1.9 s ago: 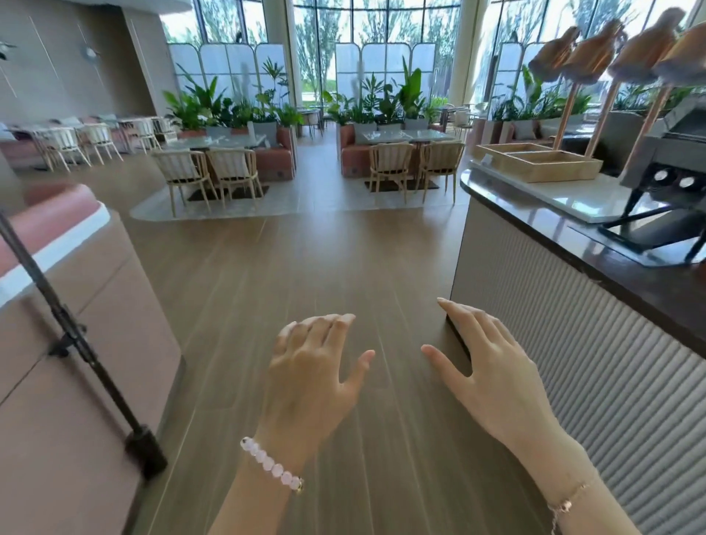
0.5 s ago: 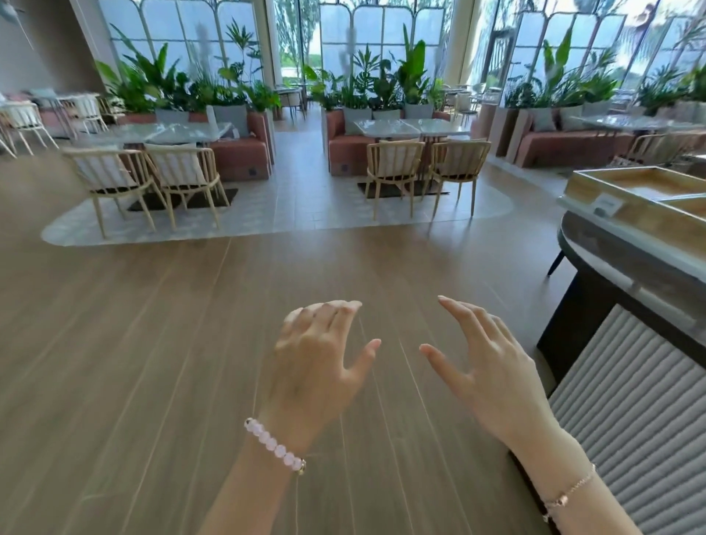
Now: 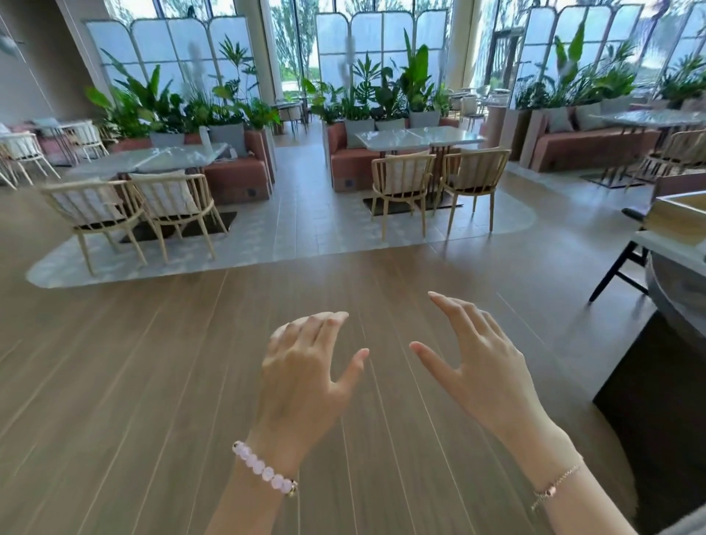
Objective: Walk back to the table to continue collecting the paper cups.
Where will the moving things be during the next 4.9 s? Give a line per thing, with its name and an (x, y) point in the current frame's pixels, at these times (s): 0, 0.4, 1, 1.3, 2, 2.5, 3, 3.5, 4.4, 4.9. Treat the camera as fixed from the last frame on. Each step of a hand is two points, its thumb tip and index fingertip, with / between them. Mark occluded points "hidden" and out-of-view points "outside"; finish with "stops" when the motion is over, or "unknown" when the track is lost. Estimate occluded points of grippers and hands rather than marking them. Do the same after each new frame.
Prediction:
left hand: (363, 347)/(345, 321) (382, 222)/(373, 215) (405, 169)/(401, 157) (418, 162)/(415, 153) (470, 138)/(468, 133) (502, 126)/(502, 122) (525, 114)/(527, 115) (551, 107)/(552, 106) (598, 103)/(600, 101) (647, 99)/(648, 97)
right hand: (413, 346)/(429, 296) (413, 232)/(424, 205) (422, 167)/(434, 154) (433, 159)/(444, 146) (482, 135)/(492, 127) (510, 124)/(522, 117) (532, 118)/(543, 111) (560, 107)/(570, 101) (606, 103)/(617, 98) (655, 99)/(666, 94)

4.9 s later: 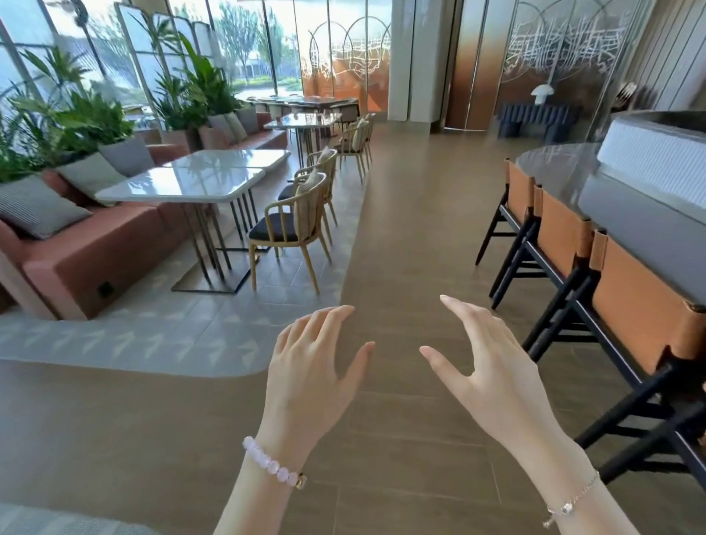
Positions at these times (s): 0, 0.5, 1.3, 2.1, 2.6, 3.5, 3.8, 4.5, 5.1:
left hand: (367, 343)/(349, 314) (376, 214)/(366, 202) (395, 153)/(390, 148) (394, 127)/(390, 124) (383, 120)/(380, 117) (372, 112)/(369, 109) (365, 106)/(362, 104) (350, 105)/(346, 103) (331, 105)/(327, 103)
right hand: (423, 351)/(437, 296) (404, 215)/(414, 191) (410, 152)/(416, 139) (404, 126)/(408, 118) (392, 117)/(395, 111) (380, 109)/(382, 105) (373, 104)/(374, 101) (355, 101)/(355, 99) (337, 103)/(336, 101)

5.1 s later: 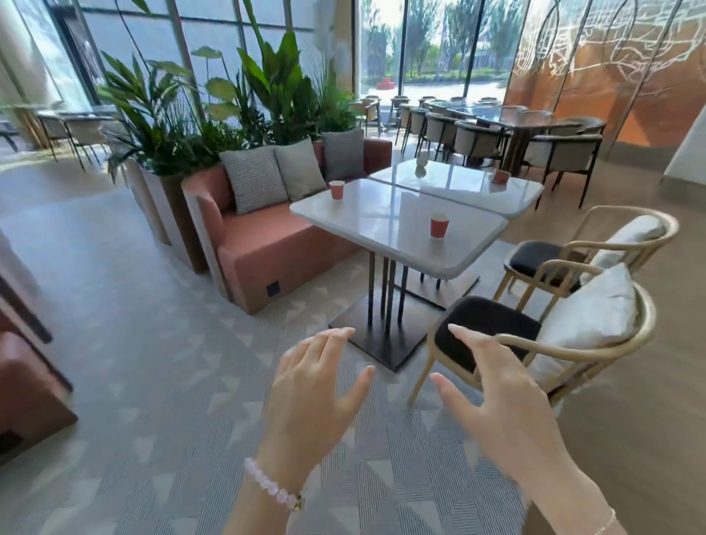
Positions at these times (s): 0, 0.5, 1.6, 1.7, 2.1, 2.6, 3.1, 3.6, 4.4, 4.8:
red paper cup: (439, 226) (439, 226) (439, 226) (439, 226) (439, 226) (439, 226) (439, 226) (439, 226) (438, 213) (433, 186)
left hand: (369, 370)/(351, 334) (343, 233)/(335, 217) (375, 170)/(373, 163) (377, 167)/(376, 161) (384, 170)/(387, 166) (395, 182)/(400, 179) (405, 192)/(410, 188) (408, 199)/(412, 195) (408, 194)/(411, 190) (404, 180)/(406, 175)
right hand: (431, 379)/(446, 332) (372, 230)/(385, 210) (385, 171)/(395, 162) (387, 170)/(397, 160) (392, 173)/(406, 167) (401, 184)/(416, 179) (414, 193)/(433, 196) (423, 223)/(449, 228) (425, 213)/(441, 209) (420, 185)/(436, 183)

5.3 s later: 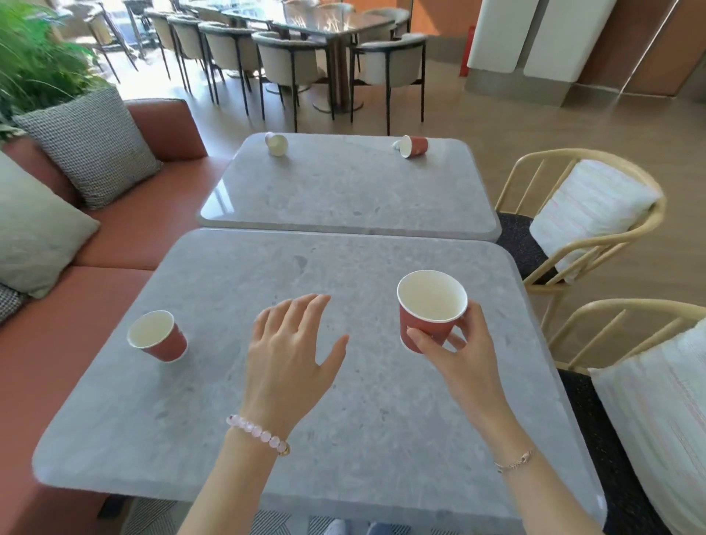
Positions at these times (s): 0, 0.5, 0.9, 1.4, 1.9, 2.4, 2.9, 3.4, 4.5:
red paper cup: (429, 311) (310, 326) (192, 334) (160, 327) (174, 318) (182, 322) (187, 322) (224, 328) (386, 387)
red paper cup: (159, 336) (159, 336) (159, 336) (159, 336) (161, 336) (164, 333) (161, 318) (175, 279) (378, 317)
left hand: (342, 337)/(323, 303) (234, 373)/(205, 340) (137, 387)/(117, 361) (151, 367)/(120, 345) (170, 347)/(144, 328) (174, 344)/(148, 323) (168, 332)/(146, 309) (176, 304)/(159, 262) (386, 348)/(376, 294)
right hand: (410, 338)/(437, 300) (297, 358)/(317, 318) (183, 367)/(206, 323) (149, 356)/(173, 320) (163, 343)/(187, 310) (168, 346)/(197, 314) (173, 346)/(203, 316) (210, 352)/(238, 321) (362, 400)/(401, 363)

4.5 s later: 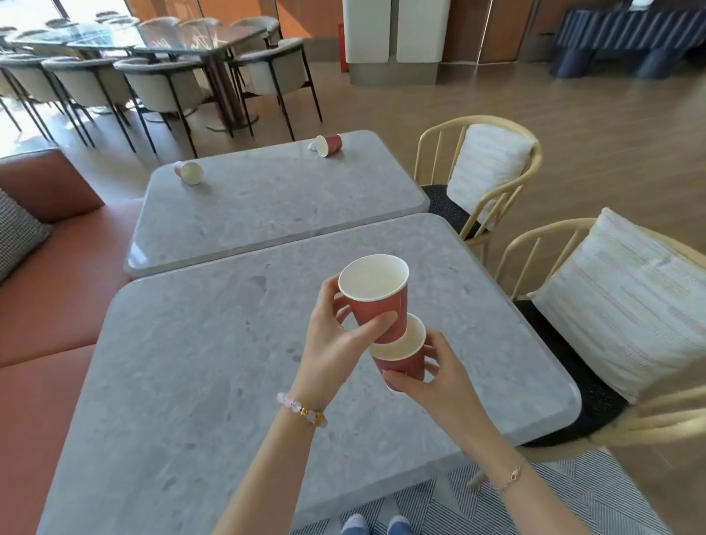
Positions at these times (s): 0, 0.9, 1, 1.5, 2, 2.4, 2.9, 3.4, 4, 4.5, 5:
red paper cup: (399, 355) (395, 345) (402, 340) (477, 340) (617, 414) outside outside outside outside outside outside
red paper cup: (376, 296) (395, 313) (403, 308) (490, 304) (650, 379) outside outside outside outside outside outside
left hand: (395, 317)/(367, 276) (375, 339)/(359, 297) (363, 327)/(353, 292) (403, 320)/(394, 282) (523, 356)/(516, 310) outside outside outside outside outside outside
right hand: (382, 375)/(403, 332) (374, 350)/(403, 314) (383, 349)/(410, 310) (453, 342)/(495, 307) (585, 405)/(655, 376) outside outside outside outside outside outside

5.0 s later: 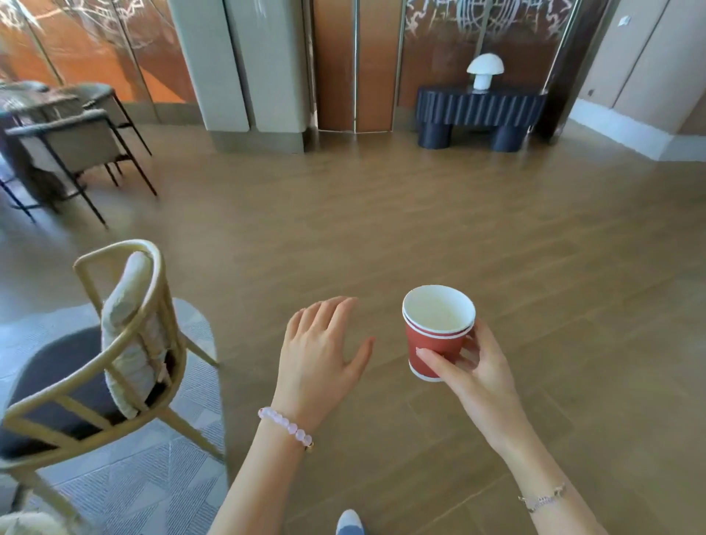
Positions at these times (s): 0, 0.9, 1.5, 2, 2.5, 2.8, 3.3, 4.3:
red paper cup: (436, 350) (284, 163) (232, 133) (160, 116) (99, 119) (57, 119) outside outside
red paper cup: (439, 313) (280, 147) (226, 122) (154, 106) (88, 110) (43, 111) outside outside
left hand: (369, 335)/(353, 308) (250, 166)/(237, 161) (205, 140)/(191, 135) (137, 119)/(125, 117) (78, 124)/(61, 122) (43, 127)/(24, 125) outside outside
right hand: (421, 356)/(441, 314) (276, 167)/(282, 150) (227, 137)/(228, 124) (155, 120)/(155, 108) (96, 122)/(91, 112) (56, 124)/(45, 112) outside outside

